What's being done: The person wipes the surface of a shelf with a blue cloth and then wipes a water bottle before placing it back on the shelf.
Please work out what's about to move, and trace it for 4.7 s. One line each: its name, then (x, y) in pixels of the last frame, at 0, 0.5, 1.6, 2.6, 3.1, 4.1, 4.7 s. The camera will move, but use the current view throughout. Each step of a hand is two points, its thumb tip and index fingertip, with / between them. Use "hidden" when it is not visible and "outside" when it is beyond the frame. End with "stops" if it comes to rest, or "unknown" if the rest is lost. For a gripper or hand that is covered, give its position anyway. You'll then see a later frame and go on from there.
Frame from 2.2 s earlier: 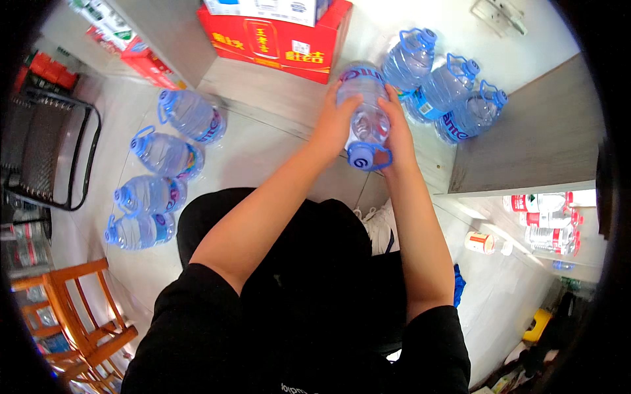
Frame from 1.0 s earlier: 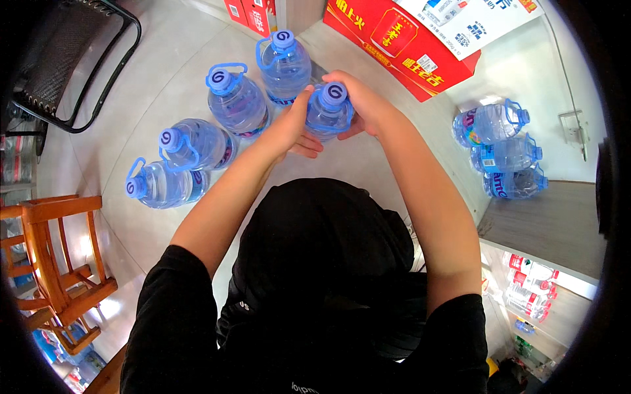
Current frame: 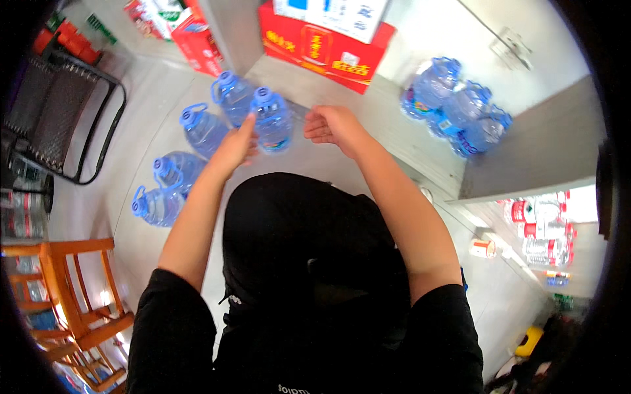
large blue water bottle with handle: (430, 89) (430, 89) (434, 92) (440, 99) (449, 109) (486, 231) (472, 230)
left hand: (252, 114)/(254, 133) (393, 94)/(395, 94) (438, 71)/(437, 71) (434, 77)/(438, 72) (445, 83)/(448, 83) (496, 225)/(496, 212) (482, 224)/(483, 209)
right hand: (314, 105)/(306, 116) (450, 111)/(450, 107) (443, 76)/(457, 75) (460, 94)/(448, 84) (471, 102)/(458, 92) (503, 231)/(498, 217) (489, 227)/(484, 216)

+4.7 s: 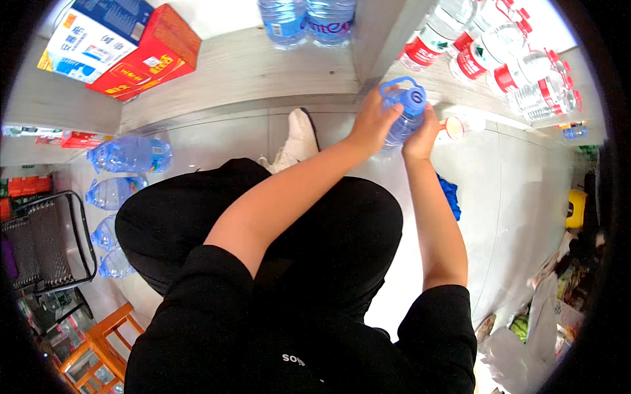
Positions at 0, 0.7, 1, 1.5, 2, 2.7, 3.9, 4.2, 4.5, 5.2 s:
large blue water bottle with handle: (402, 118) (407, 116) (406, 117) (383, 115) stops
large blue water bottle with handle: (284, 20) (284, 20) (284, 20) (284, 20) (289, 6) (295, 11) (299, 13) (321, 24) (368, 70) (446, 161)
left hand: (399, 105)/(395, 85) (406, 109)/(400, 87) (402, 108)/(392, 86) (278, 52)/(277, 34) outside outside (250, 1)/outside (254, 7)/outside (343, 96)/(337, 39) (437, 198)/(461, 140)
right hand: (426, 103)/(413, 92) (431, 104)/(415, 94) (435, 107)/(422, 98) (394, 52)/(391, 36) outside outside outside outside (401, 37)/(381, 29) (498, 151)/(480, 135)

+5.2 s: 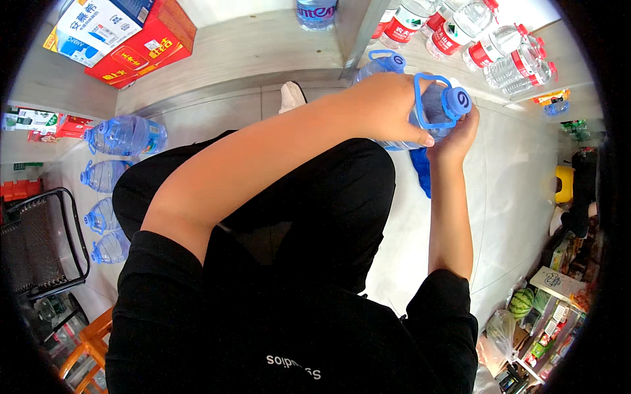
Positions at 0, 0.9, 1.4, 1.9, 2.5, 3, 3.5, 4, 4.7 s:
large blue water bottle with handle: (427, 116) (410, 128) (390, 127) stops
large blue water bottle with handle: (317, 13) (317, 13) (317, 13) (317, 13) outside outside outside outside (469, 18)
left hand: (422, 138)/(436, 87) (418, 141)/(423, 111) (386, 119)/(388, 103) (281, 11)/(289, 10) outside outside outside outside outside
right hand: (472, 99)/(454, 87) (434, 113)/(416, 105) (454, 111)/(441, 101) outside outside outside outside outside outside

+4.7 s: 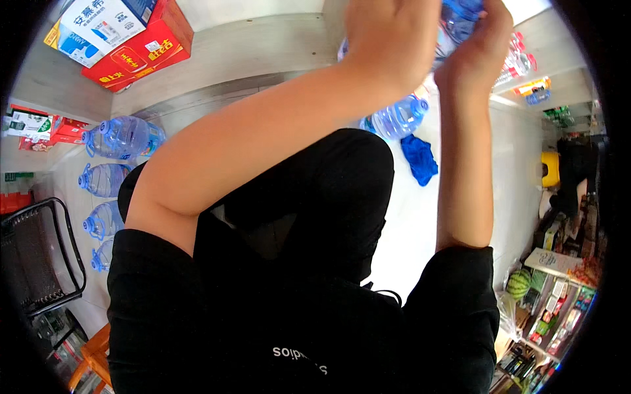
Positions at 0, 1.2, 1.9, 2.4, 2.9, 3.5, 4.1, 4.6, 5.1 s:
large blue water bottle with handle: (454, 25) (416, 168) (415, 163) (413, 153) stops
blue cloth: (419, 160) (419, 160) (419, 160) (446, 153) (341, 71) (135, 80) (221, 29) (206, 65) (203, 65)
left hand: outside (425, 156)/(414, 146) (409, 149)/(402, 136) (277, 117)/(283, 110) (279, 118)/(282, 92) (234, 84)/(240, 86) (226, 113)/(218, 103) (229, 124)/(221, 114) (237, 116)/(232, 108)
right hand: outside (442, 162)/(422, 150) (407, 165)/(417, 148) (460, 153)/(456, 150) (451, 65)/(434, 63) (234, 93)/(243, 67) (270, 43)/(278, 27) (259, 80)/(259, 71) (235, 80)/(232, 68)

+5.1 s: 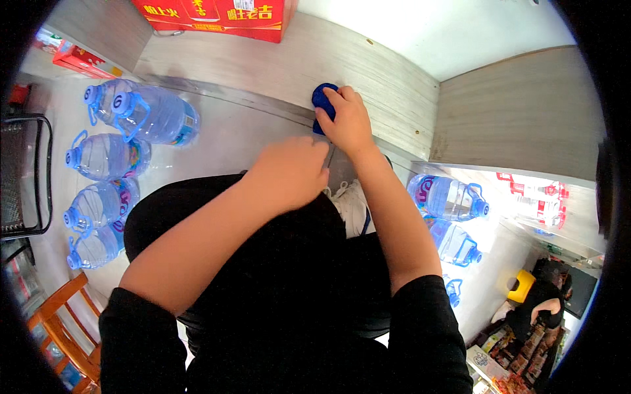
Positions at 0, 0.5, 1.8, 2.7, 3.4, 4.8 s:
blue cloth: (324, 103) (356, 94) (349, 79) (356, 81) (360, 83) (361, 84)
left hand: (318, 176)/(313, 157) (328, 118)/(338, 92) (344, 117)/(342, 99) (343, 114)/(346, 90) (334, 116)/(342, 90) (332, 115)/(340, 90)
right hand: (323, 109)/(325, 91) (344, 123)/(352, 95) (350, 113)/(351, 98) (350, 110)/(355, 92) (345, 108)/(348, 94) (343, 109)/(350, 88)

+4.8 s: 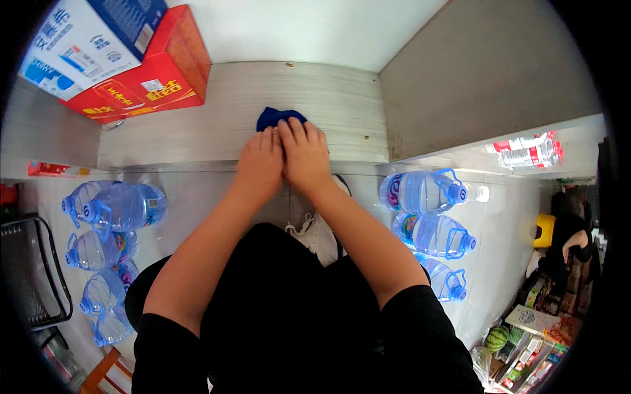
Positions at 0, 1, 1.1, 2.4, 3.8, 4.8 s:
blue cloth: (279, 122) (238, 82) (239, 87) (230, 115) (279, 132) (288, 100)
left hand: (276, 154)/(275, 127) (251, 115)/(239, 94) (253, 122)/(242, 101) (259, 148)/(232, 122) (298, 179)/(282, 135) (293, 132)/(288, 97)
right hand: (284, 145)/(284, 122) (248, 91)/(247, 80) (250, 96)/(248, 84) (242, 120)/(235, 107) (297, 148)/(284, 128) (301, 110)/(297, 100)

